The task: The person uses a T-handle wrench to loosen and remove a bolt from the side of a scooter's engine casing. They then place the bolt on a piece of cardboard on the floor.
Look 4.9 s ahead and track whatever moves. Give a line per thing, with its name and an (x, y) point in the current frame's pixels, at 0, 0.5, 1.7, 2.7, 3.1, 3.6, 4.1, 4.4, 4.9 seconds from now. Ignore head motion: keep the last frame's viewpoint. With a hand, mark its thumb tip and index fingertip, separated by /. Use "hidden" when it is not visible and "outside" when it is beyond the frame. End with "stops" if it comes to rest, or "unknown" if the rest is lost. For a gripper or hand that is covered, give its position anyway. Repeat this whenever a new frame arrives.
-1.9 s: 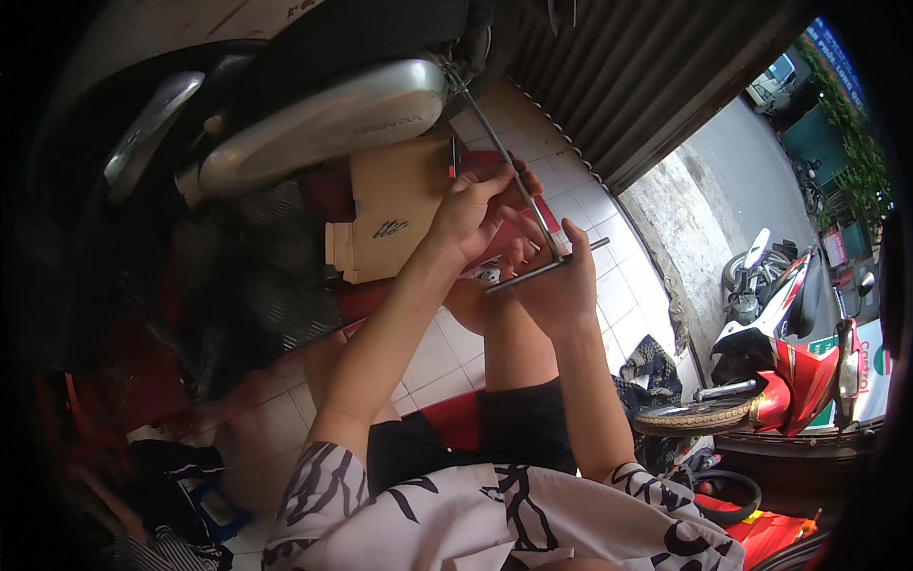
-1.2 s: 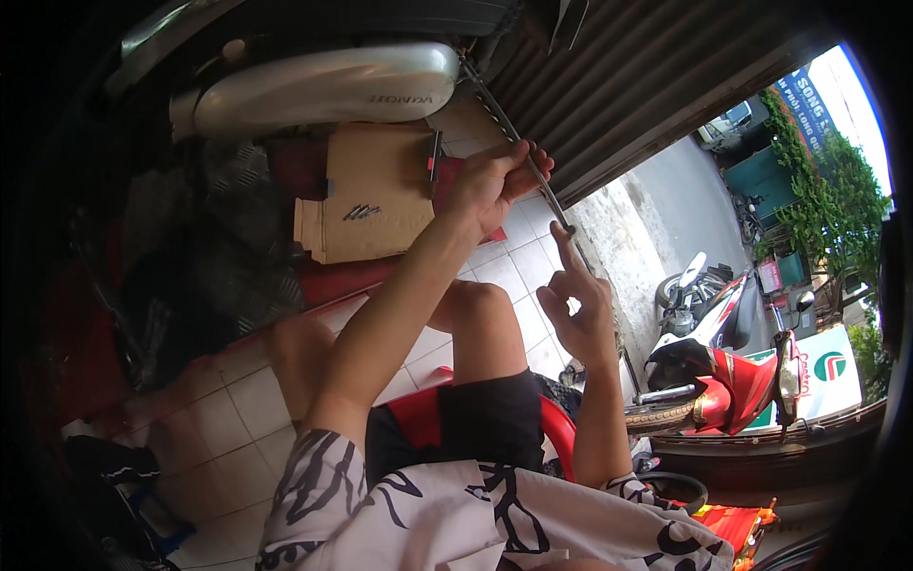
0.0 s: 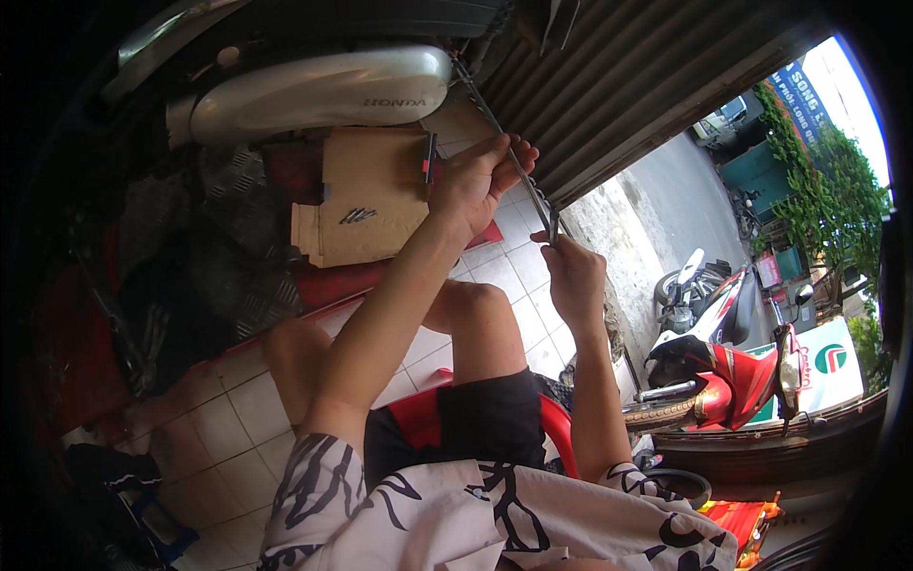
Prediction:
left hand: (501, 137)/(516, 141) (541, 175)/(553, 176) (520, 159)/(534, 161) (517, 156)/(533, 159) (505, 157)/(520, 160) (507, 159)/(523, 160) (507, 156)/(521, 158) (505, 155)/(523, 157) (505, 151)/(523, 150)
right hand: (545, 248)/(540, 235) (583, 242)/(588, 202) (538, 304)/(529, 246) (553, 284)/(552, 235) (557, 266)/(557, 226) (559, 250)/(557, 229) stops

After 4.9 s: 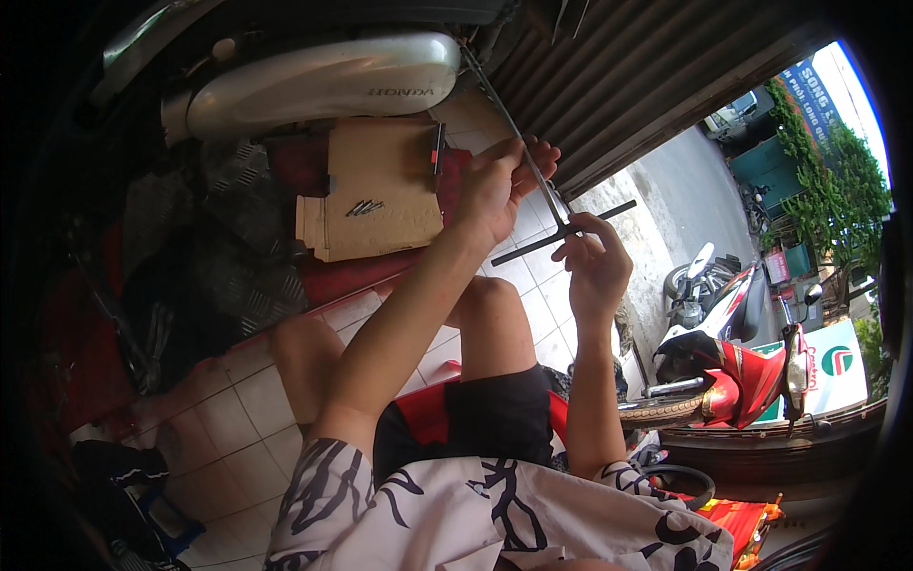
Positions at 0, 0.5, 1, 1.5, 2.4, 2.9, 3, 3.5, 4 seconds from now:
T-handle socket wrench: (526, 154) (531, 149) (529, 147) (529, 146) (530, 176) (541, 258) (541, 263) (531, 291) (527, 287)
small steel bolt: (355, 208) (355, 208) (355, 208) (355, 208) (411, 188) (442, 178) (442, 173) (420, 179) (419, 180)
left hand: (516, 142)/(535, 141) (531, 147)/(546, 152) (518, 135)/(534, 139) (517, 135)/(535, 139) (370, 203)/(368, 195) (444, 183)/(447, 177) (445, 177)/(447, 169) (427, 177)/(434, 171) (426, 178)/(431, 172)
right hand: (571, 238)/(572, 218) (523, 281)/(519, 246) (551, 255)/(556, 228) (562, 261)/(574, 238) (596, 229)/(554, 232) (631, 329)/(583, 294) (633, 336)/(585, 298) (622, 356)/(578, 319) (625, 353)/(574, 319)

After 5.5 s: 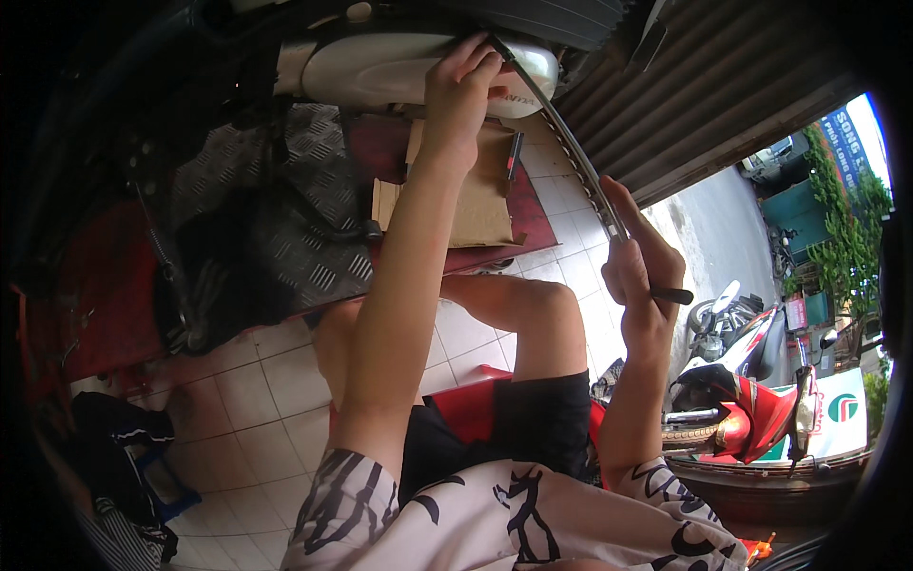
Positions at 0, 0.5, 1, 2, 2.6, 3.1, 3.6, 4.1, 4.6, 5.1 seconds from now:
T-handle socket wrench: (575, 150) (563, 142) (602, 139) (627, 133) (602, 131) (593, 130) (587, 142) (559, 158) (562, 148) (536, 154)
left hand: (496, 53)/(494, 33) (524, 76)/(540, 79) (579, 121)/(594, 125) (646, 162)/(653, 157) (613, 147)/(615, 144) (606, 144)/(609, 145) (587, 133)/(596, 139) (552, 138)/(560, 150) (535, 118)/(548, 131) (499, 111)/(508, 122)
right hand: (622, 238)/(612, 190) (600, 199)/(585, 157) (677, 238)/(647, 204) (626, 227)/(601, 219) (686, 214)/(695, 182) (618, 245)/(602, 239) (604, 270)/(593, 232) (590, 283)/(589, 233) (611, 274)/(616, 214) (593, 275)/(606, 217)

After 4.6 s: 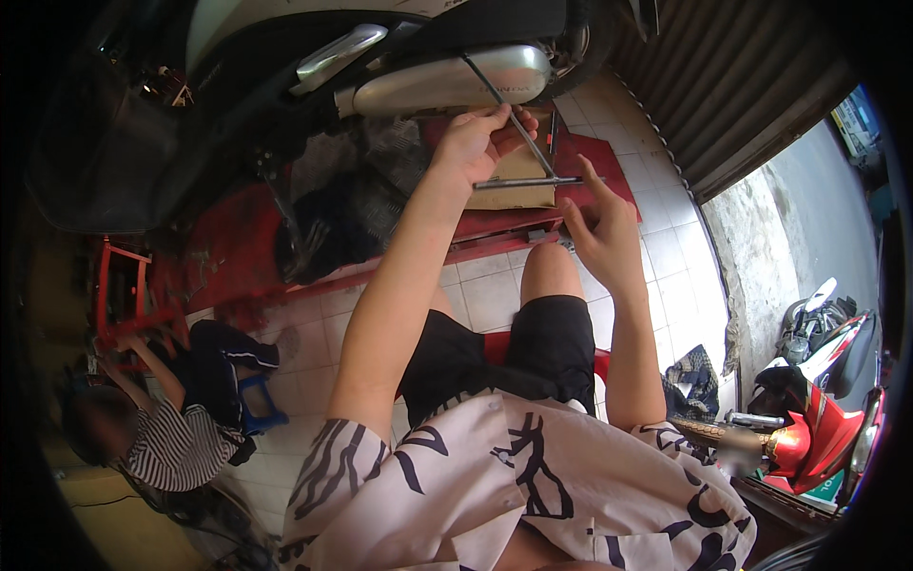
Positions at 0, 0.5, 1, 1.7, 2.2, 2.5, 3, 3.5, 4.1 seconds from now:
T-handle socket wrench: (516, 123) (502, 131) (499, 133) (489, 128) (453, 123) (486, 130) (511, 126) (508, 113) (496, 117)
left hand: (504, 104)/(519, 111) (483, 104)/(495, 110) (471, 95)/(477, 99) (467, 94)/(480, 95) (452, 85)/(462, 90) (458, 83)/(463, 91) (486, 107)/(499, 107) (488, 85)/(493, 89) (489, 94)/(490, 97)
right hand: (561, 213)/(569, 165) (546, 215)/(563, 169) (527, 219)/(550, 171) (528, 176)/(478, 160) (535, 214)/(555, 183) (514, 198)/(536, 180) (537, 157)/(480, 195) (555, 181)/(564, 223) (520, 180)/(533, 191)

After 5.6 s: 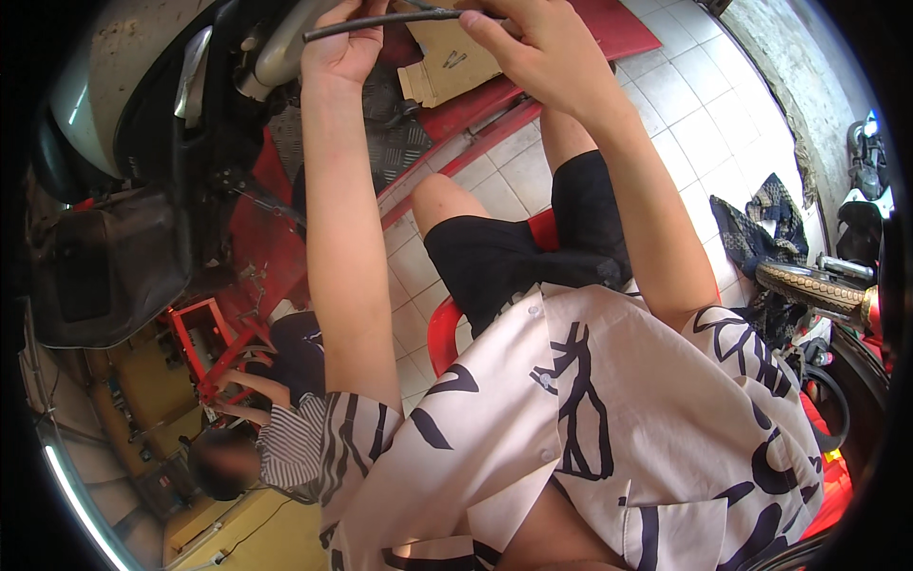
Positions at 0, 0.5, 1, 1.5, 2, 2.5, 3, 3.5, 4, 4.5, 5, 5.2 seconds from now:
T-handle socket wrench: (414, 7) (427, 10) (402, 7) (386, 11) (389, 16) (383, 15) (387, 2) (389, 27) (377, 46) (572, 73) (584, 118) (557, 116)
small steel bolt: (451, 60) (451, 60) (451, 60) (451, 60) (451, 60) (451, 60) (451, 60) (451, 60) (451, 60) (451, 60) (449, 63) (442, 85)
left hand: outside outside outside outside outside outside outside (356, 8)/outside (350, 21)/(373, 19) (452, 73)/(450, 66) (456, 71)/(452, 66) (449, 88)/(447, 83)
right hand: (472, 15)/(478, 6) (451, 38)/(471, 42) (450, 21)/(428, 67) (471, 42)/(457, 91) (471, 62)/(484, 34) (434, 51)/(433, 26) outside/(399, 40) (429, 13)/(410, 49) (422, 62)/(380, 77) (631, 142)/(600, 130) (656, 154)/(630, 154) (648, 149)/(619, 148)

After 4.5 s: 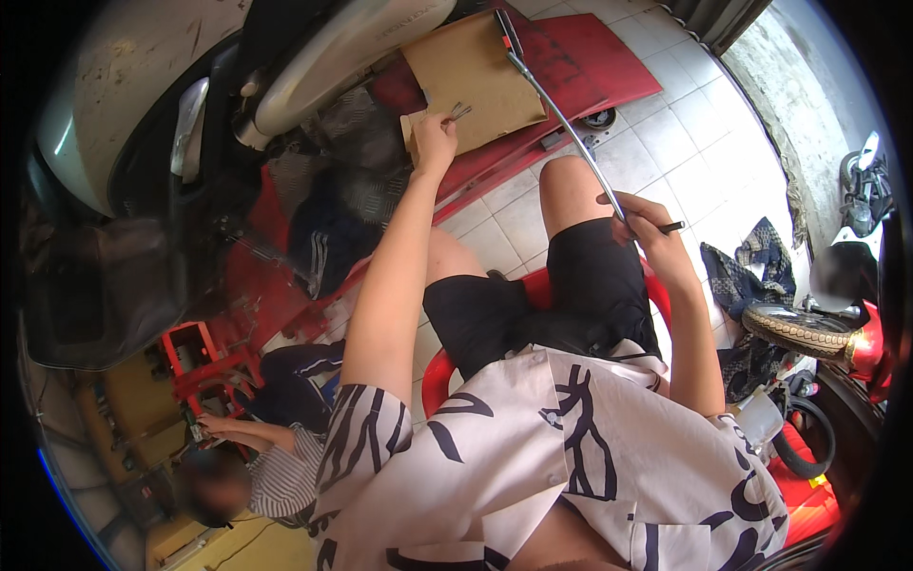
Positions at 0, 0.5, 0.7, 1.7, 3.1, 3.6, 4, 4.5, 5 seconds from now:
T-handle socket wrench: (578, 144) (585, 187) (559, 186) (529, 205) (390, 105) (345, 97) (351, 78) (342, 118) (347, 124)
small steel bolt: (456, 110) (452, 117) (447, 144) (409, 176) hidden hidden hidden hidden hidden
left hand: (453, 124)/(451, 116) (458, 123)/(454, 117) (451, 145)/(449, 140) (420, 175)/(422, 172) (301, 53)/(292, 42) (329, 109)/(354, 84) (334, 74)/(354, 61) (346, 107)/(369, 92) (361, 103)/(390, 94)
right hand: (630, 219)/(601, 205) (653, 226)/(627, 225) (646, 225)/(617, 221) (626, 246)/(596, 245) (409, 169)/(389, 145) (392, 120)/(387, 96) (455, 112)/(459, 98) (416, 150)/(411, 194) (442, 228)/(389, 186)

